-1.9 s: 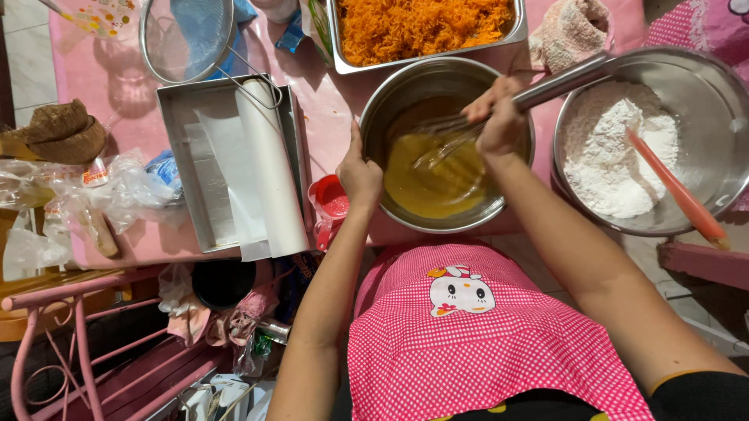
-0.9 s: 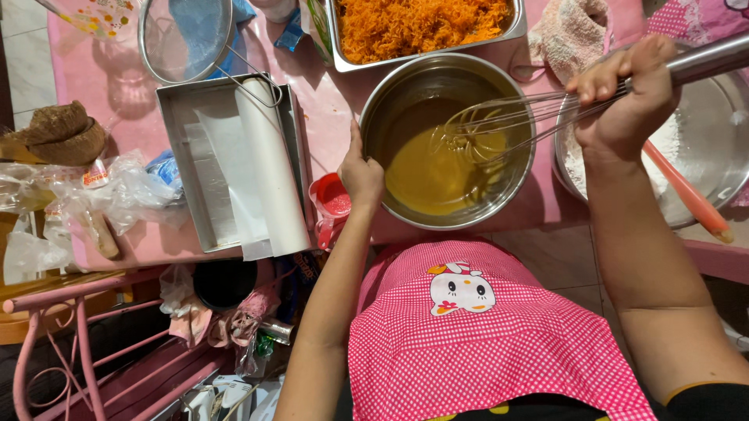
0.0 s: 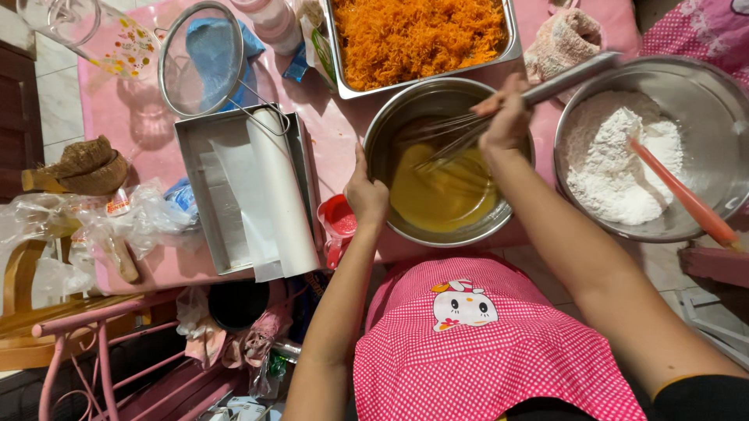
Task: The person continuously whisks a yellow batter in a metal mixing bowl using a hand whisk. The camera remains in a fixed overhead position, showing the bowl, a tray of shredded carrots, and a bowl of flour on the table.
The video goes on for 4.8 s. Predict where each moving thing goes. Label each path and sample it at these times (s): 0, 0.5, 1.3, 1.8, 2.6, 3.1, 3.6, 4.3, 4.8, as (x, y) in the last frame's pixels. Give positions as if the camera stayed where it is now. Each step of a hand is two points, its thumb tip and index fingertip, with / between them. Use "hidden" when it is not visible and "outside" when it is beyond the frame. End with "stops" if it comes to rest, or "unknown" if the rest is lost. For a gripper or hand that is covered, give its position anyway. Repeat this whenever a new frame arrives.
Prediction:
large metal balloon whisk: (513, 105) (544, 123) (513, 140) (590, 97) (468, 138) (538, 107) (463, 130) (538, 105) (468, 149)
right hand: (519, 75)/(501, 98) (529, 103)/(536, 112) (490, 130)/(500, 146) (599, 55)/(596, 86) (449, 118)/(454, 135) (532, 78)/(534, 96) (451, 106)/(451, 128) (534, 82)/(534, 92) (452, 127)/(455, 143)

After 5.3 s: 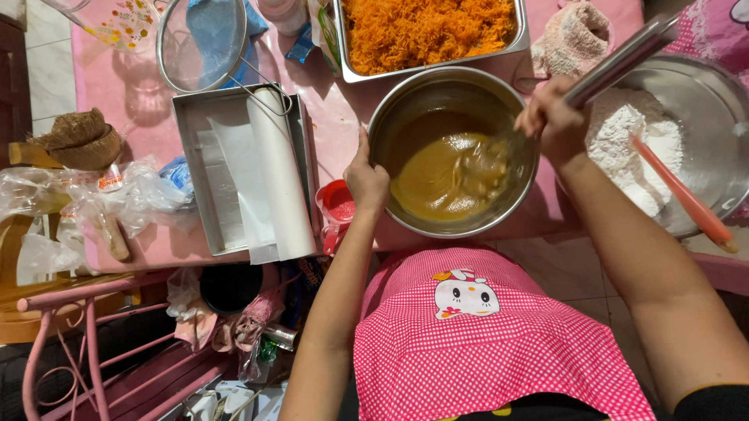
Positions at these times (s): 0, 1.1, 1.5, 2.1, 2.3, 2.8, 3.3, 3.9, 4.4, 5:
large metal balloon whisk: (555, 110) (600, 83) (503, 76) (549, 109) (552, 77) (461, 116) (535, 90) (486, 136) (603, 98) (492, 78)
right hand: (539, 88)/(542, 109) (604, 42)/(603, 69) (515, 40)/(508, 53) (532, 82)/(540, 98) (552, 42)/(558, 51) (435, 103)/(441, 121) (529, 61)/(526, 82) (461, 122)/(474, 136) (606, 58)/(610, 82) (482, 53)/(485, 65)

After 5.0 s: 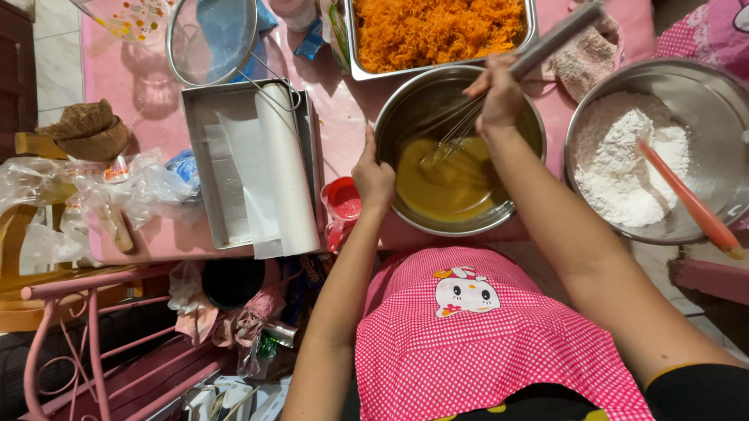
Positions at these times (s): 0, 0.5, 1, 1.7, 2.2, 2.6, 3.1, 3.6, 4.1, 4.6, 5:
large metal balloon whisk: (503, 80) (495, 124) (527, 85) (551, 121) (486, 109) (541, 132) (549, 93) (521, 125) (531, 89) (515, 130) (548, 86)
right hand: (494, 55)/(498, 67) (470, 114)/(482, 129) (528, 61)/(524, 74) (528, 106)/(537, 124) (485, 76)/(483, 100) (528, 119)/(531, 126) (562, 59)/(553, 77) (505, 104)/(509, 116) (537, 58)/(529, 74) (485, 122)/(493, 138) (550, 52)/(540, 71)

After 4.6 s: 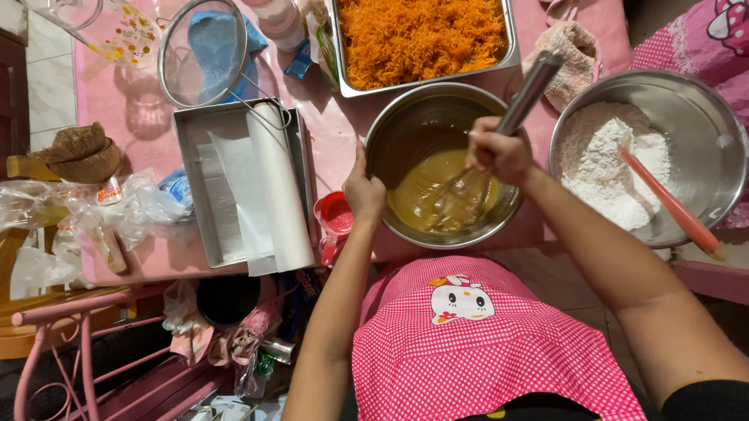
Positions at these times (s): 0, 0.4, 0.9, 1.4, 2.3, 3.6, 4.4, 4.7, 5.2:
large metal balloon whisk: (499, 140) (528, 98) (491, 148) (531, 105) (587, 105) (535, 100) (542, 118) (526, 96) (469, 150)
right hand: (469, 133)/(478, 149) (528, 65)/(520, 84) (469, 133)/(476, 150) (527, 79)/(525, 94) (594, 64)/(588, 91) (526, 77)/(531, 91) (526, 99)/(530, 114) (531, 63)/(525, 81) (441, 142)/(450, 158)

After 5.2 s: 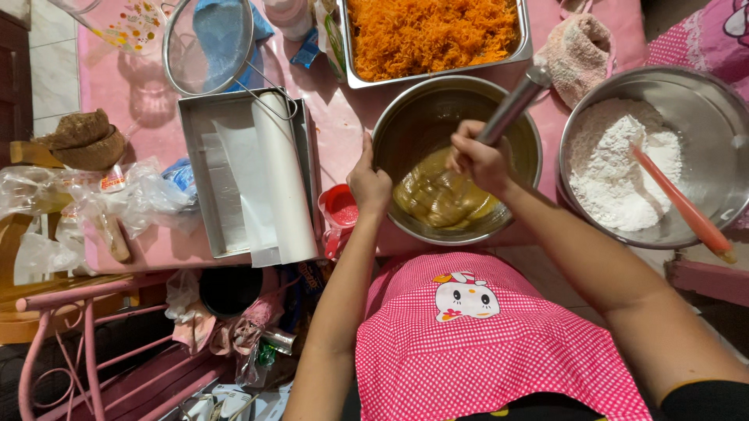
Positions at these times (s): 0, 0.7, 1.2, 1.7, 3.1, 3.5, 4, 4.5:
large metal balloon whisk: (480, 145) (516, 100) (530, 135) (509, 121) (498, 142) (548, 85) (480, 136) (552, 96)
right hand: (452, 136)/(460, 152) (520, 69)/(514, 84) (512, 122)/(518, 128) (506, 94)/(506, 113) (469, 130)/(475, 142) (542, 56)/(538, 72) (459, 119)/(465, 136) (540, 72)/(542, 94)

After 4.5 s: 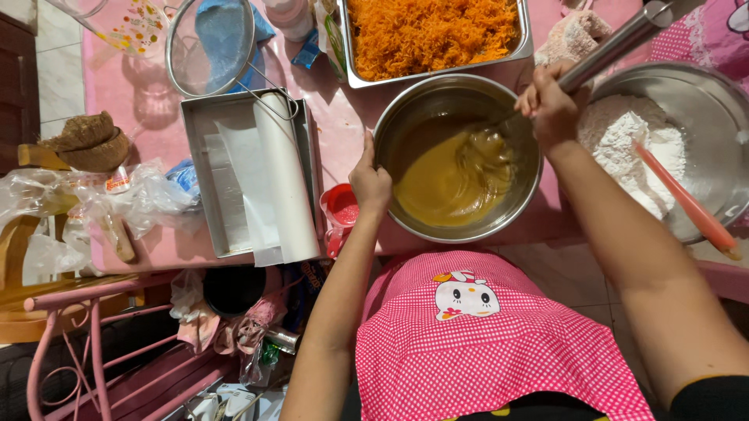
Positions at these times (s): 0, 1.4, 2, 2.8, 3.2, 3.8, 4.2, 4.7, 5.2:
large metal balloon whisk: (552, 94) (500, 86) (563, 119) (482, 126) (548, 95) (458, 112) (539, 108) (486, 106) (542, 132)
right hand: (540, 70)/(542, 92) (499, 55)/(494, 69) (545, 96)/(548, 105) (455, 113)/(472, 129) (537, 67)/(538, 87) (437, 94)/(444, 114) (510, 93)/(517, 109) (482, 74)/(480, 94) (518, 114)/(525, 131)

